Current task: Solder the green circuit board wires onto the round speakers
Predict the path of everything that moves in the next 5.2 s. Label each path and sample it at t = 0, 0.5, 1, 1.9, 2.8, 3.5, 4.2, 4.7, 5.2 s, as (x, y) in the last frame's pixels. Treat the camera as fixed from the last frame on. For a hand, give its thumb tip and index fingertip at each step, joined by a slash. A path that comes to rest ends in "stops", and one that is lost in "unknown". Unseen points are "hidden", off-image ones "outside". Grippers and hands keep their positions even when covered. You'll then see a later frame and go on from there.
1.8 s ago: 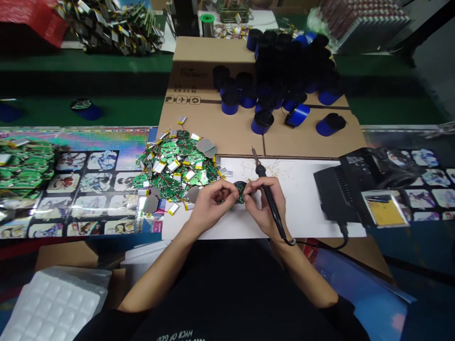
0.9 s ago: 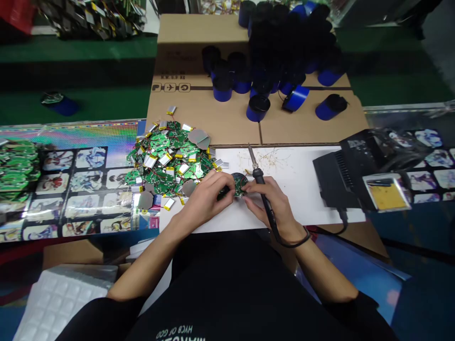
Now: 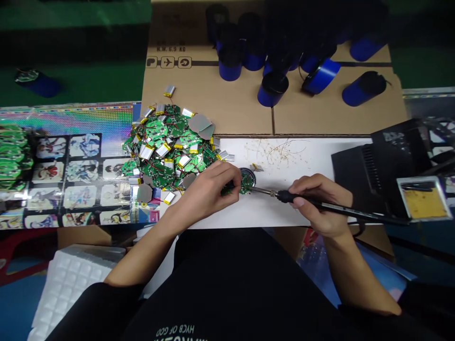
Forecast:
black soldering iron: (313, 202) (309, 204) (309, 205) (330, 192) (279, 188) (277, 199) (310, 229) (305, 225) (304, 225)
left hand: (235, 186)/(238, 191) (235, 187)/(239, 192) (236, 187)/(239, 192) (236, 187)/(239, 192) (247, 186)/(247, 185) stops
right hand: (290, 196)/(292, 193) (286, 199)/(288, 195) (286, 202)/(288, 197) (321, 188)/(324, 178) (254, 189)/(255, 181) (257, 195)/(256, 191) (290, 221)/(297, 212) (287, 218)/(290, 211) (289, 219)/(291, 213)

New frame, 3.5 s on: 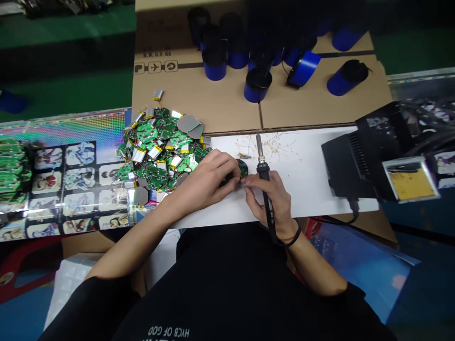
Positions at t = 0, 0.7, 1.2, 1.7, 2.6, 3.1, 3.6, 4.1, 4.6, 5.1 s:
black soldering iron: (267, 191) (302, 218) (295, 214) (294, 214) (310, 211) (311, 211) (323, 194) (301, 200) (255, 194) (241, 192)
round speaker: (240, 170) (242, 170) (242, 169) (243, 169) (243, 170) (242, 169) (231, 170) (232, 170) (171, 125) (106, 82)
green circuit board with battery: (242, 173) (243, 176) (244, 174) (244, 175) (243, 176) (243, 175) (237, 174) (235, 175) (171, 132) (102, 76)
left hand: (239, 178)/(238, 181) (240, 179)/(237, 179) (240, 180)/(238, 180) (241, 179)/(239, 180) (238, 180)/(237, 179) (238, 181)/(237, 180) (237, 186)/(236, 176) (234, 185)/(231, 176) (180, 143)/(157, 128) (115, 82)/(96, 75)
right hand: (249, 189)/(245, 184) (283, 212)/(288, 202) (279, 209)/(281, 202) (280, 210)/(280, 203) (296, 207)/(301, 200) (298, 205)/(301, 199) (306, 191)/(324, 181) (283, 194)/(282, 191) (232, 193)/(237, 186) (230, 190)/(224, 182)

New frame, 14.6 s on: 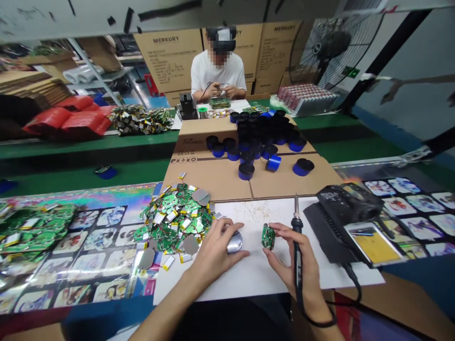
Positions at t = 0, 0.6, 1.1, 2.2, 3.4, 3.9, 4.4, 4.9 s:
black soldering iron: (298, 246) (270, 254) (258, 245) (261, 235) (268, 229) (264, 249) stops
round silver speaker: (234, 242) (234, 237) (234, 237) (234, 237) (237, 233) stops
green circuit board with battery: (268, 237) (246, 249) (238, 241) (236, 243) (241, 239) stops
left hand: (243, 252)/(243, 227) (230, 225)/(227, 231) (228, 234)/(227, 237) (235, 236)/(234, 240) (236, 243)/(237, 246) (238, 241)/(239, 244) (239, 243)/(239, 245) (238, 245)/(239, 248)
right hand: (267, 246)/(276, 234) (249, 259)/(250, 244) (244, 249)/(239, 239) (238, 235)/(245, 228) (258, 230)/(252, 221) (245, 248)/(248, 239) stops

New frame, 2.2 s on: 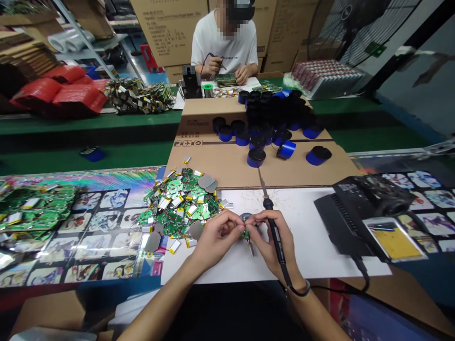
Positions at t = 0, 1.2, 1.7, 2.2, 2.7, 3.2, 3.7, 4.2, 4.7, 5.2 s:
black soldering iron: (274, 225) (280, 219) (275, 239) (278, 236) (278, 237) (277, 244) (280, 243) (318, 240) (303, 244) (300, 244)
left hand: (245, 225)/(243, 228) (245, 232)/(246, 235) (248, 230)/(248, 233) (249, 232)/(249, 233) (248, 234)/(249, 237) (244, 234)/(245, 236) stops
right hand: (249, 224)/(256, 218) (268, 219)/(264, 211) (254, 236)/(258, 228) (255, 233)/(260, 229) (254, 237)/(260, 231) (258, 243)/(259, 236) (261, 242)/(259, 234) (303, 233)/(302, 226) (285, 240)/(289, 240) (283, 240)/(284, 240)

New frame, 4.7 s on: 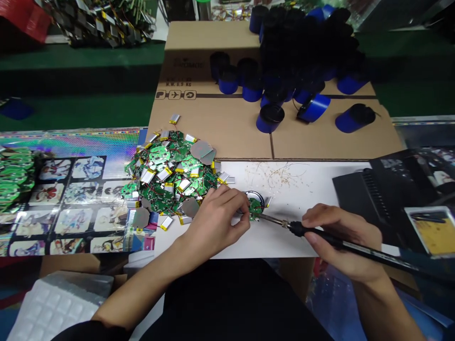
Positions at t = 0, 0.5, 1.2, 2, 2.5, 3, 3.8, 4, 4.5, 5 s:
black soldering iron: (327, 238) (321, 235) (320, 233) (328, 236) (345, 233) (322, 239) (352, 244) (330, 243) (283, 225) (331, 261)
left hand: (242, 211)/(244, 217) (243, 211)/(245, 217) (244, 210)/(245, 217) (243, 211)/(245, 216) (243, 210)/(245, 217) (244, 211)/(246, 216) (244, 212)/(246, 216) (246, 214)/(247, 214) (251, 215)/(251, 214) (253, 215)/(251, 214)
right hand: (301, 229)/(308, 230) (296, 227)/(300, 229) (295, 229)/(301, 228) (302, 229)/(310, 228) (328, 218)/(331, 215) (299, 227)/(307, 220) (368, 251)/(337, 219) (312, 239)/(302, 218) (260, 218)/(261, 205) (316, 254)/(321, 239)

